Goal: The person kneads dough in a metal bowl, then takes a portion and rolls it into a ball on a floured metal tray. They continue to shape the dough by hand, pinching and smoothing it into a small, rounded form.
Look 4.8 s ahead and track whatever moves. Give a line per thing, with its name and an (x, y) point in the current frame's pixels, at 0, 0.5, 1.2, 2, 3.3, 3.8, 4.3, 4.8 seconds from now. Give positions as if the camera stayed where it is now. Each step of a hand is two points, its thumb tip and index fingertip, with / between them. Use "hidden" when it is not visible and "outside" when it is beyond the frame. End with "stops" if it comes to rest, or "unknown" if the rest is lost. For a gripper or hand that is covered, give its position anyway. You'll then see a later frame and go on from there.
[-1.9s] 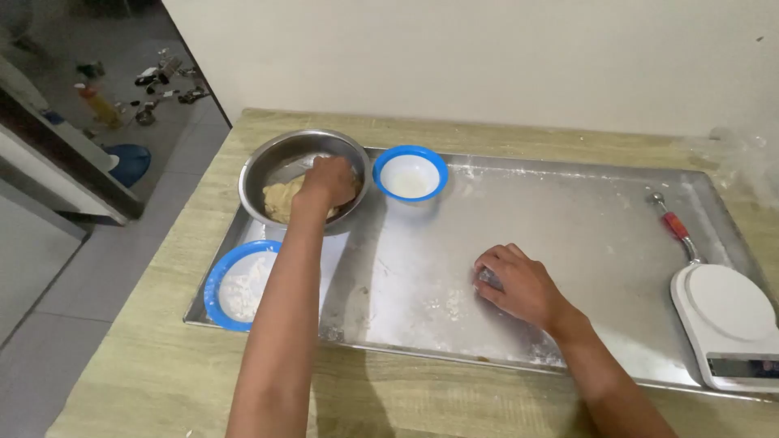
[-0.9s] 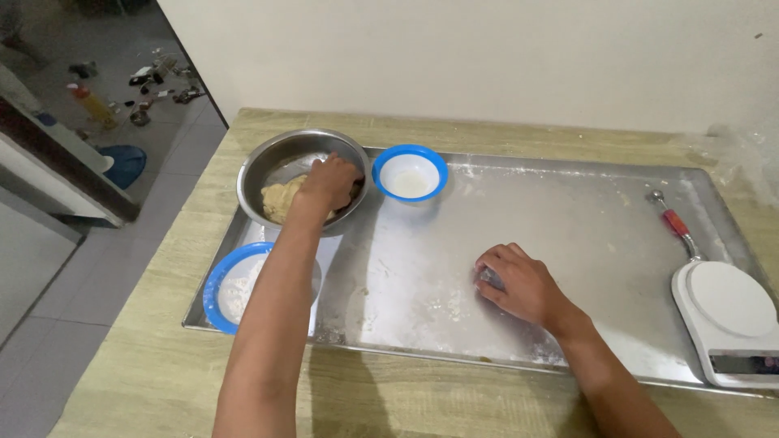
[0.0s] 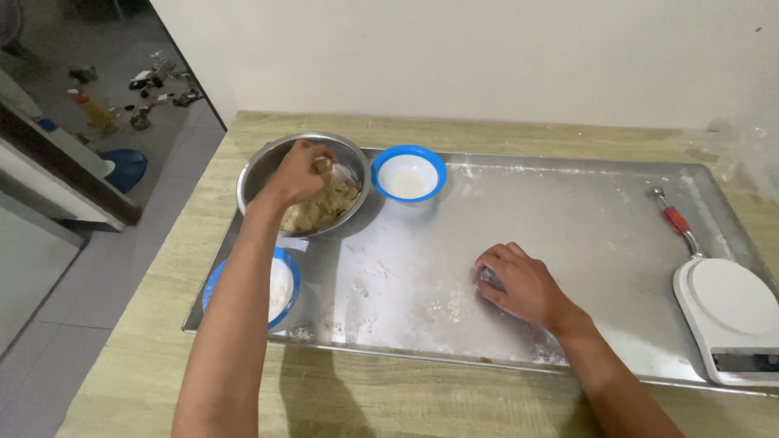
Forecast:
fist-sized lump of dough: hidden hidden hidden hidden hidden hidden (306, 175) (288, 157)
left hand: (329, 173)/(335, 161) (342, 205)/(336, 184) (312, 168)/(307, 158) (334, 195)/(340, 177) (320, 184)/(320, 143) (312, 186)/(310, 149) (300, 181)/(290, 150) (289, 164)/(268, 135)
right hand: (480, 285)/(478, 278) (480, 283)/(479, 275) (480, 284)/(479, 276) (481, 285)/(479, 275) (340, 192)/(336, 169) (336, 195)/(336, 177) (341, 198)/(342, 194) (344, 197)/(347, 199)

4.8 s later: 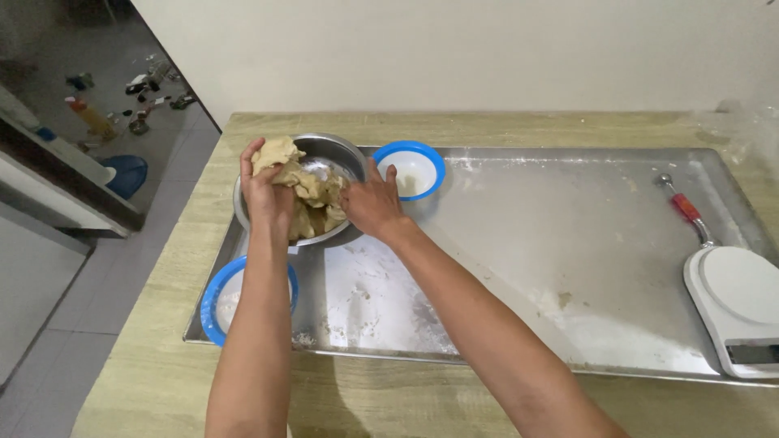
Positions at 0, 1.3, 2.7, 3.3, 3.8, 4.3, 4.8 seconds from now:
fist-sized lump of dough: (282, 162) (354, 152) (392, 274) (382, 283) (400, 267) stops
left hand: (284, 168)/(261, 139) (355, 159)/(346, 107) (283, 313)/(293, 296) (286, 304)/(288, 309) (393, 253)/(393, 243) (535, 263)/(550, 249) (520, 176)/(515, 168)
right hand: (342, 200)/(346, 202) (408, 145)/(351, 169) (387, 266)/(383, 234) (372, 269)/(373, 252) (467, 207)/(432, 206) (557, 200)/(496, 174) (566, 193)/(537, 161)

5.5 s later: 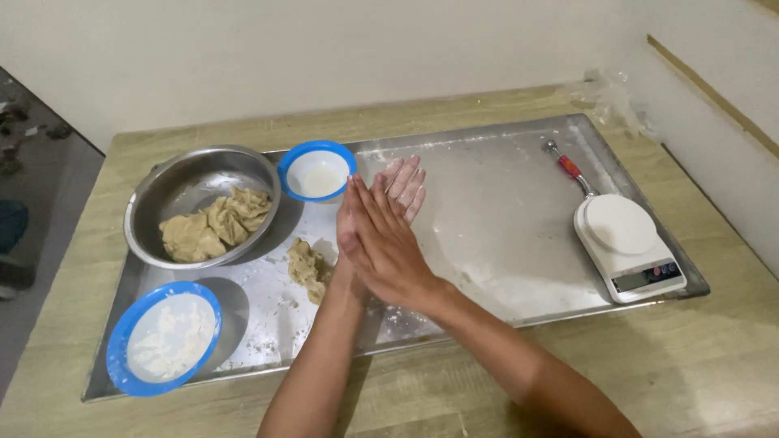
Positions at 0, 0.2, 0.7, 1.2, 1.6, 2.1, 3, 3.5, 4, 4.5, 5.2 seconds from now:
left hand: (344, 178)/(393, 158) (345, 172)/(386, 159) (304, 181)/(395, 160) (358, 185)/(384, 167) (378, 166)/(387, 149) (407, 203)/(418, 181) (409, 179)/(415, 148) (419, 156)/(425, 142) (363, 173)/(405, 165) (295, 287)/(308, 236) (306, 274)/(284, 250)
right hand: (341, 237)/(346, 185) (365, 185)/(361, 144) (379, 220)/(380, 171) (358, 230)/(365, 192) (410, 178)/(378, 179) (443, 171)/(439, 147) (464, 160)/(429, 159) (401, 180)/(398, 156) (400, 174)/(397, 153) (354, 260)/(347, 242) (331, 274)/(315, 251)

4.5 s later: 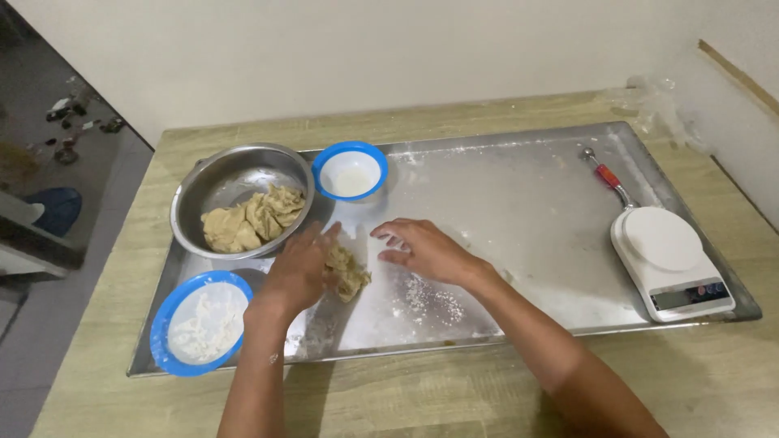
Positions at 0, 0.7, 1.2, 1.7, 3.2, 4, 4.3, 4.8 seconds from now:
fist-sized lump of dough: (344, 271) (328, 259) (339, 276) (340, 293) (309, 302) stops
small dough ball: hidden hidden hidden hidden (422, 258) (422, 270) (421, 275) (416, 265)
left hand: (322, 279)/(336, 231) (334, 267)/(314, 242) (329, 294)/(335, 259) (341, 339)/(344, 271) (386, 291)/(399, 280) (413, 270)/(415, 250) (410, 271)/(414, 252) (416, 288)/(430, 262)
right hand: (382, 256)/(375, 239) (359, 268)/(344, 245) (380, 275)/(370, 271) (366, 287)/(362, 283) (425, 259)/(424, 252) (434, 242)/(419, 257) (425, 252)/(422, 283) (424, 258)/(431, 274)

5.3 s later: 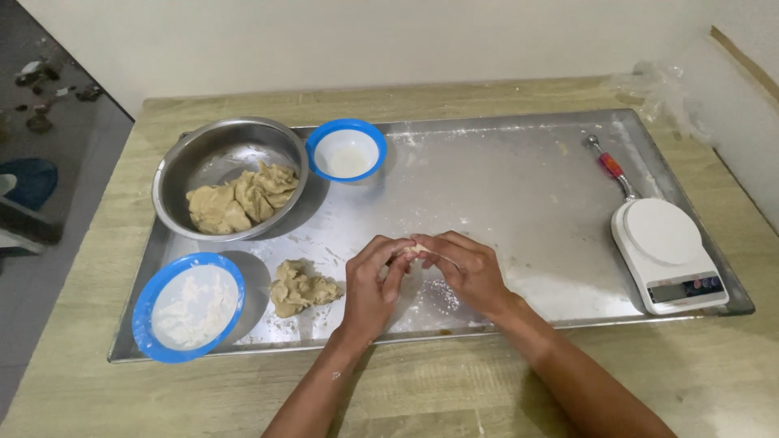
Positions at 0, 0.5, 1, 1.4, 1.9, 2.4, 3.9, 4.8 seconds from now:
small dough ball: (416, 249) (423, 249) (422, 259) (423, 269) (436, 249) (423, 254) stops
left hand: (411, 254)/(418, 245) (409, 254)/(419, 230) (434, 275)/(423, 240) (437, 275)/(426, 265) (428, 267)/(432, 235) (420, 257)/(419, 255) (433, 277)/(425, 242) (430, 268)/(431, 234)
right hand: (432, 250)/(416, 238) (436, 237)/(413, 240) (421, 252)/(408, 272) (423, 247)/(427, 281) (423, 244)/(432, 270) (420, 259)/(420, 276) (415, 266)/(412, 273) (428, 252)/(430, 277)

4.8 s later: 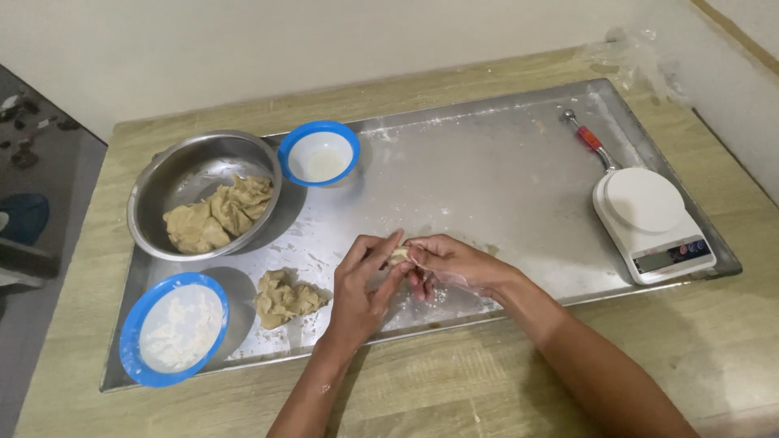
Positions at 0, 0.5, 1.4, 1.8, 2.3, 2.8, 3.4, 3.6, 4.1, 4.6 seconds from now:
left hand: (406, 264)/(403, 230) (398, 261)/(402, 236) (411, 278)/(404, 263) (422, 286)/(409, 273) (412, 268)/(405, 233) (409, 264)/(410, 273) (409, 268)/(411, 238) (407, 267)/(403, 254) (398, 254)/(397, 274) (404, 263)/(410, 250)
right hand: (403, 248)/(408, 272) (405, 242)/(408, 267) (392, 271)/(416, 274) (406, 251)/(424, 287) (406, 253)/(419, 275) (418, 243)/(410, 285) (413, 242)/(433, 270) (421, 240)/(433, 273) (400, 270)/(435, 281) (411, 248)/(419, 287)

